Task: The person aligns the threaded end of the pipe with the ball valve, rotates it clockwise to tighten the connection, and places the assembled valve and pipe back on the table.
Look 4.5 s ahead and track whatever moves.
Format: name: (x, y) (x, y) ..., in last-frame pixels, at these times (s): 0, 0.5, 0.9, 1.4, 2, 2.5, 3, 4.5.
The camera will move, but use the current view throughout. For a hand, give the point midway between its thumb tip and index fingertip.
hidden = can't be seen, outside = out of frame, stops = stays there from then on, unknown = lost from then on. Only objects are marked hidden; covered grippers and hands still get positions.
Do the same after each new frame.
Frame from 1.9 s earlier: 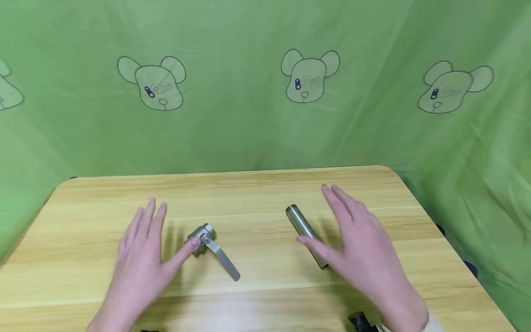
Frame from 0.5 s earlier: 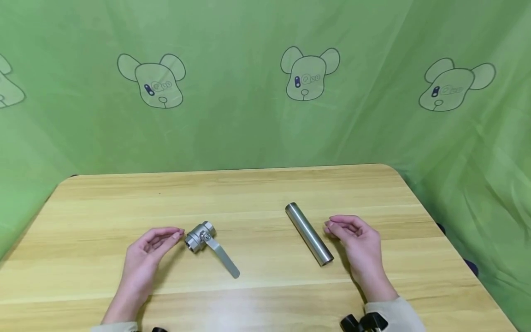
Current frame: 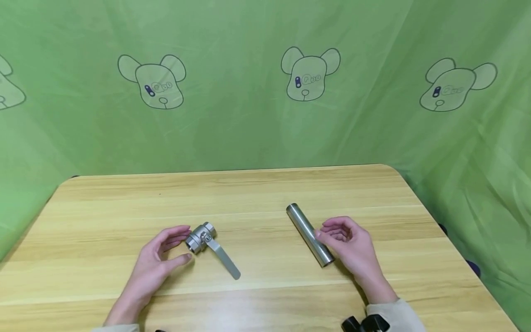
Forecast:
steel ball valve with lever handle: (204, 239) (204, 238) (204, 238) (204, 239) (204, 240) (206, 239) (206, 239) (227, 248)
threaded steel pipe: (310, 235) (310, 234) (309, 235) (307, 232) (307, 231) (303, 229) (298, 230) (275, 239)
left hand: (205, 239) (213, 239) (214, 238) (214, 236) (215, 236) (217, 236) (217, 237) (238, 243)
right hand: (331, 226) (327, 246) (327, 248) (325, 246) (326, 247) (327, 240) (329, 229) (309, 228)

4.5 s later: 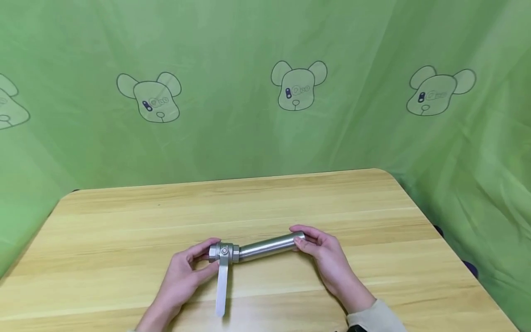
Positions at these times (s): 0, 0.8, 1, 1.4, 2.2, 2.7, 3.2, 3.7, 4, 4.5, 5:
steel ball valve with lever handle: (224, 255) (222, 254) (222, 253) (218, 250) stops

